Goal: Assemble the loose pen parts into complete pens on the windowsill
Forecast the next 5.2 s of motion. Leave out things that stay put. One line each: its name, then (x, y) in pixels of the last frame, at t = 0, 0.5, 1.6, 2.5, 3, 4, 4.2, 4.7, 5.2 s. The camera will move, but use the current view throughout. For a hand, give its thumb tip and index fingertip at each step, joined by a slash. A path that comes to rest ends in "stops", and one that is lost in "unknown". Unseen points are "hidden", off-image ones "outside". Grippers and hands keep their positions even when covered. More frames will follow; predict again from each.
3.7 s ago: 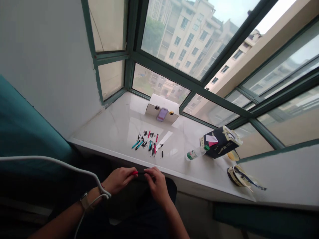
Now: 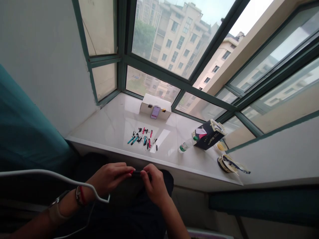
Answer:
red pen with black grip: (132, 173) (131, 181) (132, 184) (131, 186) (129, 187) (116, 167) (119, 169) (124, 173) (128, 175)
small silver pen tip: hidden hidden hidden hidden hidden hidden (151, 148) (138, 167) (140, 171)
left hand: (129, 175)/(135, 172) (126, 184)/(134, 181) (128, 188)/(135, 183) (128, 189)/(133, 187) (127, 191)/(131, 190) (118, 169)/(119, 167) (121, 170)/(122, 167) (123, 179)/(126, 172) (125, 181)/(128, 173)
right hand: (144, 172)/(142, 174) (139, 189)/(139, 180) (138, 188)/(139, 183) (138, 189)/(138, 188) (135, 189)/(135, 187) (149, 150)/(149, 149) (150, 150)/(149, 150) (143, 167)/(139, 165) (143, 173)/(139, 170)

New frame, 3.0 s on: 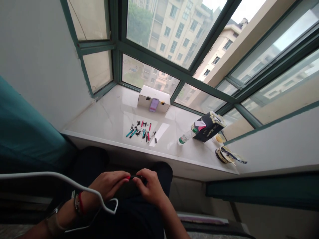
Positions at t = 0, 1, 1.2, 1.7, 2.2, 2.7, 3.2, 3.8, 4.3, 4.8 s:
red pen with black grip: (129, 178) (115, 159) (118, 161) (123, 164) (127, 166) (126, 166) (129, 165) (130, 165) (130, 167) (130, 162)
small silver pen tip: hidden hidden (150, 141) (138, 158) (140, 162) (138, 163) (140, 162) (141, 162) (140, 165) hidden
left hand: (127, 182)/(131, 181) (117, 161)/(118, 159) (121, 162)/(121, 159) (123, 170)/(125, 163) (124, 173)/(127, 164) (122, 172)/(128, 164) (124, 172)/(130, 163) (126, 171)/(131, 163) (126, 172)/(133, 165) (128, 166)/(129, 160)
right hand: (135, 180)/(135, 178) (149, 142)/(148, 141) (150, 143)/(149, 142) (142, 159)/(139, 157) (143, 164)/(139, 162) (140, 164)/(138, 164) (141, 166)/(139, 163) (142, 163)/(142, 167) (142, 161)/(143, 170) (146, 158)/(142, 166)

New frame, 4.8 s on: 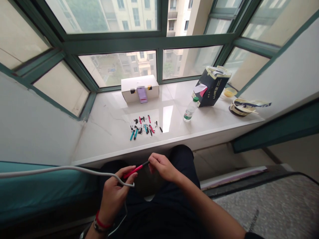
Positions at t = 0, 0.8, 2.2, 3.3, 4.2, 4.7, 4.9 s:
red pen with black grip: (136, 170) (132, 175) (124, 172) (115, 166) (121, 161) (127, 161) (128, 162)
small black pen clicker: hidden hidden hidden hidden (137, 136) (132, 153) (132, 154)
left hand: (135, 176)/(135, 168) (128, 173)/(121, 165) (123, 169)/(125, 164) (115, 169)/(119, 162) (125, 160)/(128, 155) (132, 163)/(137, 158) (133, 163)/(138, 160)
right hand: (150, 159)/(151, 168) (141, 181)/(139, 191) (133, 176)/(134, 182) (151, 129)/(151, 129) (138, 134)/(138, 135) (133, 147)/(136, 147) (134, 150)/(136, 149)

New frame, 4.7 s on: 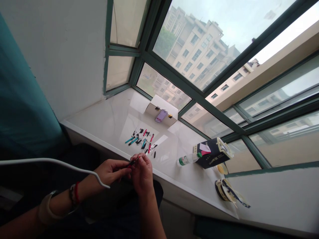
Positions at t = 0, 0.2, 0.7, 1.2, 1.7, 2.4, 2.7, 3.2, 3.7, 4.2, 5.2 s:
red pen with black grip: (127, 166) (127, 167) (127, 168) (130, 173) (130, 180) (129, 184) (128, 187) (129, 188) (129, 187) (132, 181) (124, 157)
small black pen clicker: (134, 161) (134, 163) (133, 164) (137, 171) hidden hidden hidden hidden hidden hidden hidden
left hand: (132, 173)/(135, 170) (132, 173)/(134, 172) (131, 172)/(134, 170) (128, 177)/(134, 172) (130, 184)/(136, 181) (128, 189)/(135, 183) (129, 191)/(136, 187) (129, 192)/(135, 190) (129, 192)/(136, 188) (124, 184)/(123, 189) (116, 160)/(115, 163)
right hand: (140, 158)/(139, 158) (139, 161)/(139, 161) (138, 162)/(138, 161) (141, 172)/(138, 172) (138, 176)/(141, 181) (136, 183)/(138, 187) (135, 185)/(141, 191) (136, 187)/(137, 190) (137, 184)/(142, 196) (149, 176)/(147, 188) (155, 160)/(151, 166)

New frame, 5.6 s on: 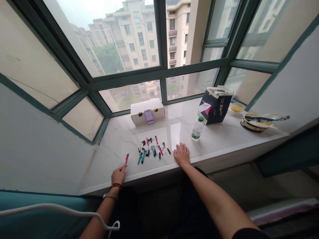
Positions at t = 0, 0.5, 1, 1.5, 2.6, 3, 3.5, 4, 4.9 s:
red pen with black grip: (127, 161) (130, 155) (126, 156) (120, 160) (114, 159) stops
left hand: (126, 164)/(126, 167) (132, 156)/(130, 161) (127, 159)/(124, 164) (121, 162)/(119, 164) (115, 162)/(113, 164) (115, 162)/(112, 165) (127, 157)/(126, 158) (140, 159)/(138, 161) (137, 159)/(135, 159)

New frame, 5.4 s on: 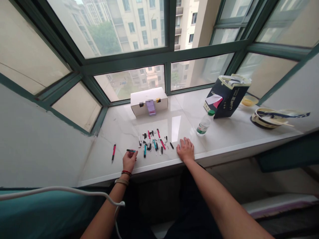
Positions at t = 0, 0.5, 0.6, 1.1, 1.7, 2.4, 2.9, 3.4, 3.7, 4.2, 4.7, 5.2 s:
teal pen barrel with black grip: (131, 151) (131, 158) (132, 157) (134, 154) stops
thin pen refill: hidden hidden hidden hidden hidden hidden hidden hidden hidden hidden (150, 143) (132, 150)
left hand: (137, 151)/(135, 151) (135, 156)/(135, 154) stops
right hand: (179, 145)/(181, 140) (179, 145)/(181, 140) (179, 145)/(181, 140) (165, 145)/(164, 145) (142, 145)/(142, 147) (132, 144)/(133, 141) (130, 151)/(130, 150) (154, 146)/(154, 146) (153, 145)/(153, 145) (154, 145)/(153, 143) (153, 145)/(151, 142) (131, 151)/(132, 149)

